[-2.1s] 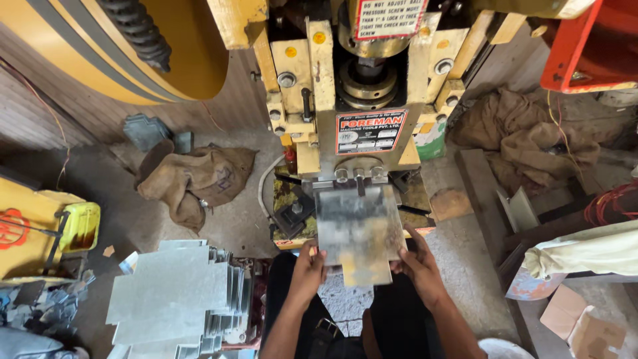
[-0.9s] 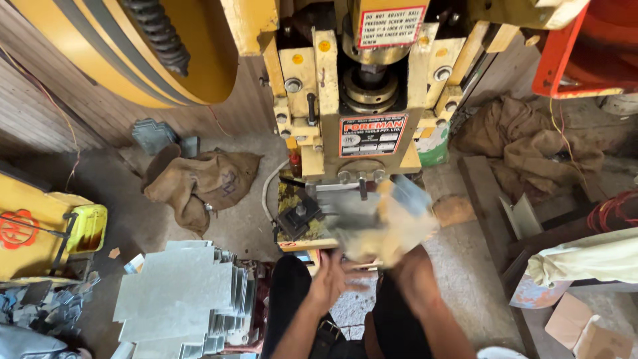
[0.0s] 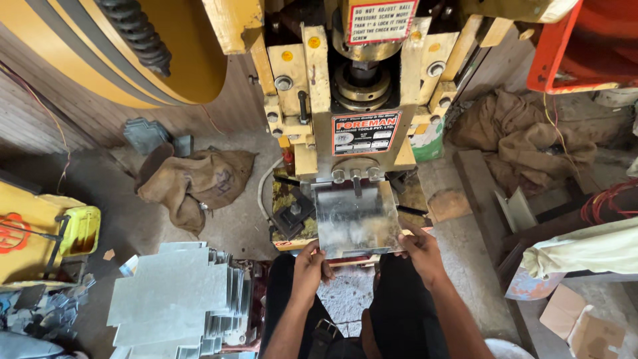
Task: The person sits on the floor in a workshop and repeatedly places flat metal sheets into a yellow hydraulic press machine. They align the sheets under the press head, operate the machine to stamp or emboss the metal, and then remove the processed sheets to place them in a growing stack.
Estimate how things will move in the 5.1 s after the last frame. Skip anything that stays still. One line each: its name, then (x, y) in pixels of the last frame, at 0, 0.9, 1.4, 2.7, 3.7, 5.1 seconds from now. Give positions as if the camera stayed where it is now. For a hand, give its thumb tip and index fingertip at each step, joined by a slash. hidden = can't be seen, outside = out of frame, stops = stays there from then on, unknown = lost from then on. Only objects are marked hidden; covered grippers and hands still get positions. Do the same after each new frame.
notched galvanized metal sheet: (357, 217) (364, 209) (351, 215) (356, 233) (353, 199) hidden
left hand: (322, 252)/(329, 246) (322, 239)/(338, 238) (322, 236)/(322, 225) (302, 227)/(327, 234) (332, 220)/(306, 197) (175, 304)/(139, 307)
right hand: (399, 238)/(400, 221) (403, 213)/(398, 206) (362, 243)/(357, 244) (396, 224)/(391, 206) (373, 217)/(393, 191) (311, 301)/(306, 296)

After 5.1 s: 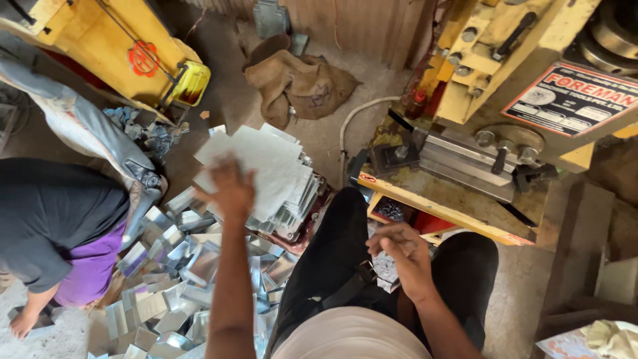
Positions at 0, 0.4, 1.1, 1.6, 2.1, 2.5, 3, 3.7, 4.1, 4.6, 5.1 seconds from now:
notched galvanized metal sheet: (249, 170) (225, 168) (445, 209) (455, 201) (478, 191) (485, 208) (463, 203) (463, 190) (460, 188) (464, 185) (455, 185)
left hand: (252, 171)/(225, 157) (196, 170)/(186, 165) (398, 211)/(399, 196) (411, 196)/(411, 195) (398, 175)/(410, 187) (413, 198)/(432, 200) (412, 205)/(414, 201) (402, 189)/(408, 190) (395, 180)/(414, 200) (414, 194)/(420, 191) (409, 215)/(417, 218)
right hand: (383, 240)/(378, 233) (410, 237)/(404, 234) (469, 253)/(486, 236) (491, 238)/(497, 224) (540, 233)/(517, 216) (490, 249)/(489, 231) (493, 247)/(517, 234) (516, 233)/(495, 218) (526, 213)/(495, 208) (456, 221)/(447, 214) (448, 216)/(439, 218)

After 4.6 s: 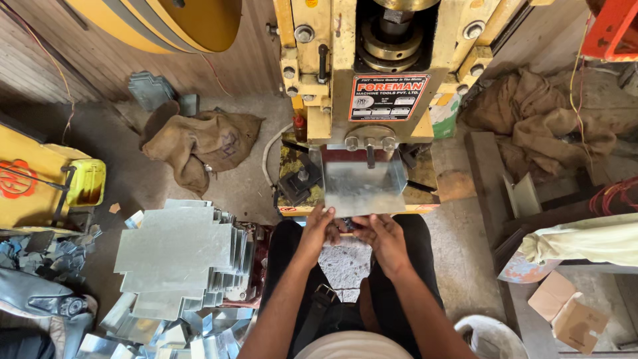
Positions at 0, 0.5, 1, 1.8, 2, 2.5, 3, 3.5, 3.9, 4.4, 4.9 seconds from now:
notched galvanized metal sheet: (364, 184) (362, 185) (365, 166) (372, 177) (368, 169) (364, 168) (374, 177) (362, 195) (256, 267) hidden hidden
notched galvanized metal sheet: (173, 255) (173, 255) (173, 255) (173, 255) (173, 255) (173, 255) (173, 255) (173, 255) (173, 255) (173, 255) (134, 258)
left hand: (330, 210)/(337, 204) (336, 230)/(346, 228) (369, 176)/(375, 192) (348, 211)/(332, 186) (340, 195)/(325, 176) (335, 194)/(324, 172) (353, 201)/(331, 173) (331, 240)/(322, 215) (332, 248)/(333, 240) (158, 257)/(118, 261) (125, 282)/(116, 293)
right hand: (374, 216)/(366, 213) (371, 212)/(366, 217) (402, 206)/(380, 211) (400, 200)/(412, 178) (388, 197)/(405, 167) (388, 194)/(399, 174) (393, 195)/(406, 172) (398, 205)/(404, 197) (308, 273)/(304, 247) (334, 252)/(324, 249) (370, 244)/(361, 238)

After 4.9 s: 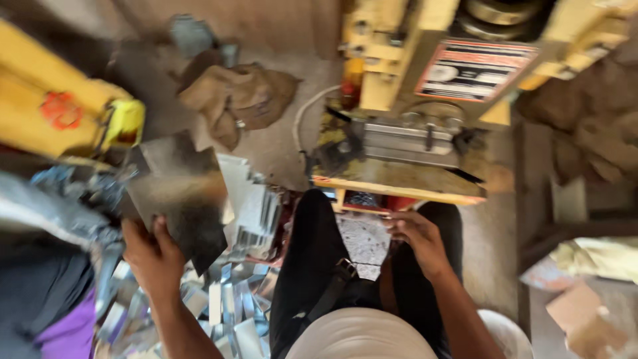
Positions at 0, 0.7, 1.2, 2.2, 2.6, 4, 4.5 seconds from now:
notched galvanized metal sheet: (179, 199) (415, 191) (417, 179) (425, 170) (420, 180) (419, 168) (411, 163)
left hand: (160, 221)/(152, 230) (364, 203)/(368, 205) (365, 186)/(370, 189) (393, 200)/(393, 184) (381, 202)/(380, 188) (361, 178)/(380, 176) (375, 178)/(373, 165)
right hand: (401, 225)/(393, 217) (447, 214)/(440, 204) (464, 188)/(459, 174) (426, 264)/(410, 255) (450, 216)/(459, 198) (464, 176)/(458, 168) (419, 194)/(410, 196)

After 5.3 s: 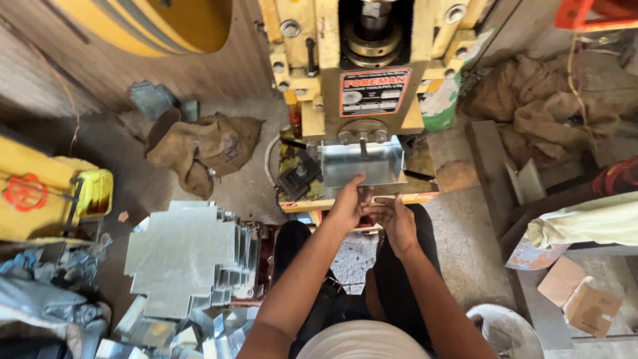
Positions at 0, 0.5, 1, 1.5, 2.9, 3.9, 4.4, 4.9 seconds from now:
notched galvanized metal sheet: (363, 167) (364, 197) (361, 163) (361, 162) hidden hidden hidden hidden
notched galvanized metal sheet: (180, 257) (180, 257) (180, 257) (180, 257) (180, 257) (157, 254) (337, 225) (367, 198)
left hand: (364, 171)/(374, 188) (299, 191)/(333, 194) (337, 185)/(323, 164) (335, 184)/(311, 170) (217, 226)/(204, 218) (136, 265)/(99, 275) (304, 219)/(300, 208) (334, 217)/(339, 216)
right hand: (400, 196)/(377, 201) (404, 189)/(395, 180) (377, 185)/(399, 159) (379, 183)/(402, 162) (329, 245)/(309, 266) (364, 230)/(354, 241) (378, 252)/(371, 233) (401, 216)/(409, 191)

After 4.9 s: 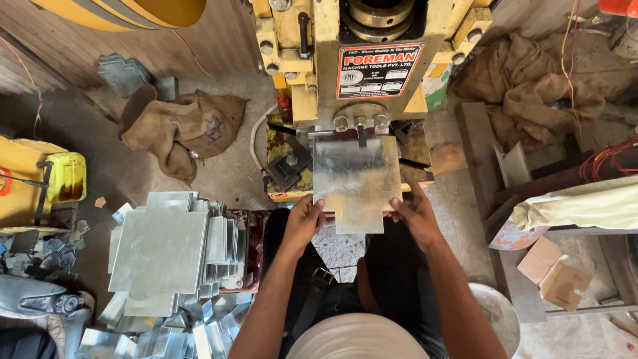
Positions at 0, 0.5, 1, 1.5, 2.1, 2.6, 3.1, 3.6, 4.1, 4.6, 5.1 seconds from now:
notched galvanized metal sheet: (357, 182) (362, 177) (357, 174) (351, 188) (355, 173) (364, 159) (381, 166) (354, 162) (351, 143) (376, 191) (355, 152)
left hand: (323, 202)/(328, 200) (314, 188)/(330, 192) (305, 188)/(331, 186) (338, 215)/(330, 196) (318, 204)/(323, 203) (301, 190)/(321, 193) (320, 188)/(337, 185) (327, 192)/(321, 179) (353, 192)/(351, 190) (340, 190)/(351, 199) (331, 186)/(316, 165)
right hand: (392, 200)/(400, 175) (420, 179)/(403, 168) (404, 162)/(396, 158) (394, 252)/(392, 250) (391, 200)/(401, 175) (423, 178)/(401, 173) (404, 186)/(409, 171) (364, 189)/(359, 194) (371, 188)/(363, 190) (427, 172)/(392, 170) (372, 176)/(393, 146)

